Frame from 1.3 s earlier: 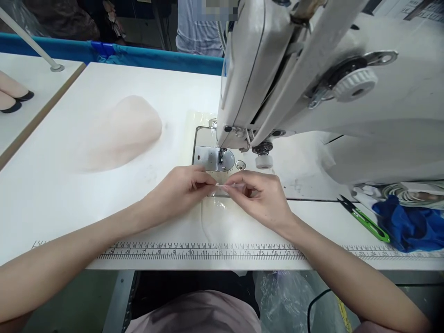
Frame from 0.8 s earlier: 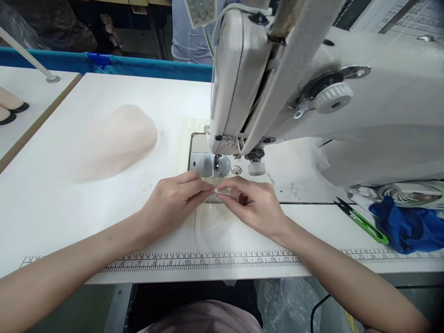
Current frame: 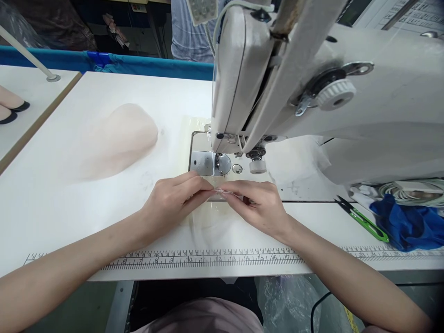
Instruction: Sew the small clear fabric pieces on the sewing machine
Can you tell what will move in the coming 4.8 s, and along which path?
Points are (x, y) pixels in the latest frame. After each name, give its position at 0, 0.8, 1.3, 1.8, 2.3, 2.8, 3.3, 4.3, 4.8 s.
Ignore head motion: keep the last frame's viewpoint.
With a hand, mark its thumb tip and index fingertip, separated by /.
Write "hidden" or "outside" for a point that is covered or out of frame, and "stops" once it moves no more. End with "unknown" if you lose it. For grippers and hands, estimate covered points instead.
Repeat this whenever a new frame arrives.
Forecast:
sheer pale pink fabric piece: (217, 202) (218, 209) (220, 193) (220, 186) (221, 185) (220, 183) (221, 182) (221, 180) (224, 180)
left hand: (213, 189)/(210, 195) (214, 198)/(215, 204) (211, 191)/(219, 193) (215, 193)/(221, 184) (214, 189)/(222, 180) (215, 190)/(220, 178) stops
right hand: (225, 192)/(215, 190) (225, 202)/(221, 206) (224, 178)/(220, 181) (223, 179)/(218, 167) (230, 177)/(229, 171) (223, 182)/(224, 166) (225, 177)/(224, 163) (225, 178)/(219, 164) (235, 169)/(231, 155)

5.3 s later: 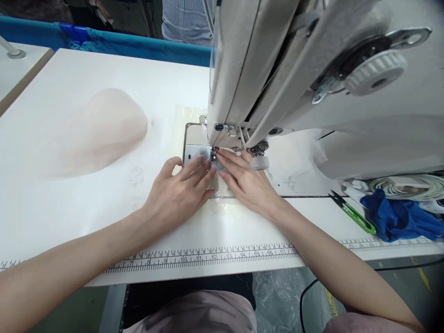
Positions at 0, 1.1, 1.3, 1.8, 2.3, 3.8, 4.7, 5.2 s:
left hand: (212, 184)/(219, 171) (213, 184)/(217, 169) (213, 183)/(216, 169) (213, 180)/(217, 166) (204, 188)/(218, 171) (210, 179)/(212, 181) (209, 183)/(219, 170) (209, 186)/(215, 174)
right hand: (222, 171)/(209, 157) (230, 175)/(216, 167) (229, 174)/(218, 168) (228, 171)/(219, 161) (220, 198)/(223, 191) (227, 177)/(219, 178) (230, 174)/(218, 174) (222, 182)/(216, 173)

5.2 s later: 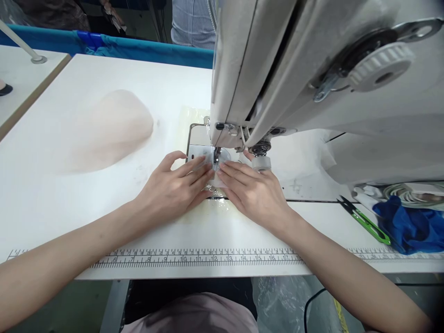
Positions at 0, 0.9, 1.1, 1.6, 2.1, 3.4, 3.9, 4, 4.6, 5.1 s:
sheer pale pink fabric piece: (216, 170) (217, 169) (217, 168) (212, 162) (216, 168) (218, 169) (215, 170) (216, 168) stops
left hand: (211, 186)/(218, 174) (213, 180)/(218, 162) (213, 181)/(218, 161) (195, 164)/(202, 150) (206, 181)/(215, 170) (217, 190)/(219, 167) (209, 189)/(215, 175) (209, 189)/(215, 175) (210, 186)/(215, 168) (210, 189)/(216, 176)
right hand: (224, 182)/(218, 173) (224, 176)/(221, 163) (224, 176)/(221, 163) (235, 172)/(232, 181) (239, 181)/(220, 180) (235, 173)/(223, 163) (223, 188)/(217, 179) (225, 189)/(218, 181) (224, 184)/(219, 174) (229, 182)/(218, 174)

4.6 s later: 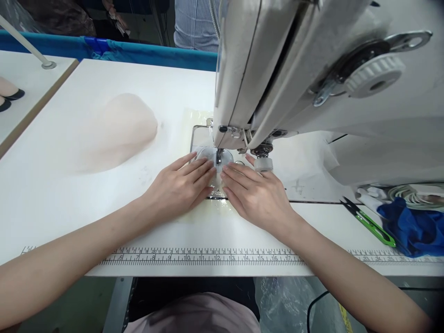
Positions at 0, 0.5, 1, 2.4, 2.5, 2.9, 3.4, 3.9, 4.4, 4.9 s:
sheer pale pink fabric piece: (218, 167) (217, 167) (215, 165) (205, 176) (201, 195) (172, 210) (106, 215) (105, 215) (90, 217) (82, 129)
left hand: (213, 186)/(217, 169) (213, 190)/(219, 176) (214, 187)/(219, 170) (196, 177)/(196, 187) (197, 190)/(192, 203) (176, 195)/(181, 206) (108, 187)/(115, 196) (108, 191)/(116, 198) (100, 183)/(109, 190) (56, 76)/(68, 88)
right hand: (227, 184)/(221, 175) (232, 183)/(221, 175) (231, 177)/(219, 169) (216, 200)/(210, 166) (214, 216)/(203, 168) (193, 176)/(184, 204) (96, 188)/(112, 207) (107, 188)/(123, 210) (70, 188)/(95, 202) (99, 106)/(109, 115)

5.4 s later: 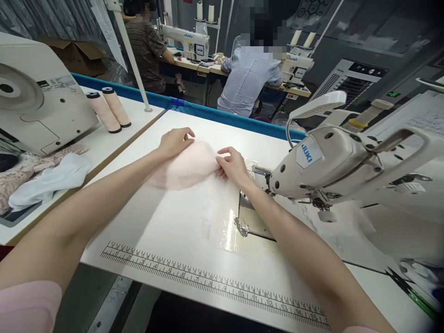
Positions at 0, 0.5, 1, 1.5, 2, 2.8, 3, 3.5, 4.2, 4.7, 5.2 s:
sheer pale pink fabric piece: hidden hidden (337, 226) (336, 218) outside (279, 277) (276, 276) (276, 244) (276, 236) stops
left hand: (194, 141)/(194, 138) (189, 136)/(191, 131) (204, 225)/(220, 221) (357, 291)/(335, 274) (342, 247)/(339, 227) (282, 236)/(279, 233) (294, 251)/(276, 247) (278, 229)/(271, 232) (270, 220)/(268, 222) (276, 223)/(271, 224) (274, 225)/(277, 221)
right hand: (218, 159)/(219, 154) (223, 184)/(220, 173) (365, 240)/(337, 228) (353, 218)/(340, 216) outside (280, 264)/(287, 277) (288, 275)/(289, 274) (278, 234)/(279, 235) (280, 229)/(277, 223) (284, 229)/(277, 225) (292, 234)/(281, 237)

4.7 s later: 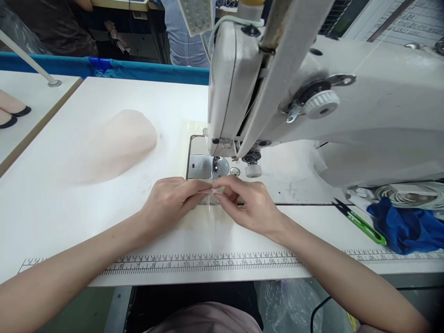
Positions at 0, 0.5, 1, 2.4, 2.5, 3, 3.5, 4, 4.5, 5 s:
sheer pale pink fabric piece: (212, 203) (212, 204) (212, 203) (219, 189) (221, 189) (220, 187) (220, 185) (221, 184) (218, 189) (219, 195)
left hand: (209, 190)/(211, 190) (210, 192)/(214, 186) (208, 196)/(204, 200) (210, 195)/(217, 183) (211, 195)/(217, 183) (210, 191)/(218, 179) (210, 188)/(220, 177) (210, 188)/(221, 175) (209, 194)/(213, 186) (196, 187)/(205, 197)
right hand: (221, 193)/(214, 191) (225, 197)/(216, 203) (216, 192)/(216, 197) (235, 184)/(226, 172) (240, 179)/(231, 168) (231, 186)/(222, 173) (233, 183)/(223, 171) (232, 182)/(224, 170) (230, 188)/(226, 178) (231, 196)/(223, 195)

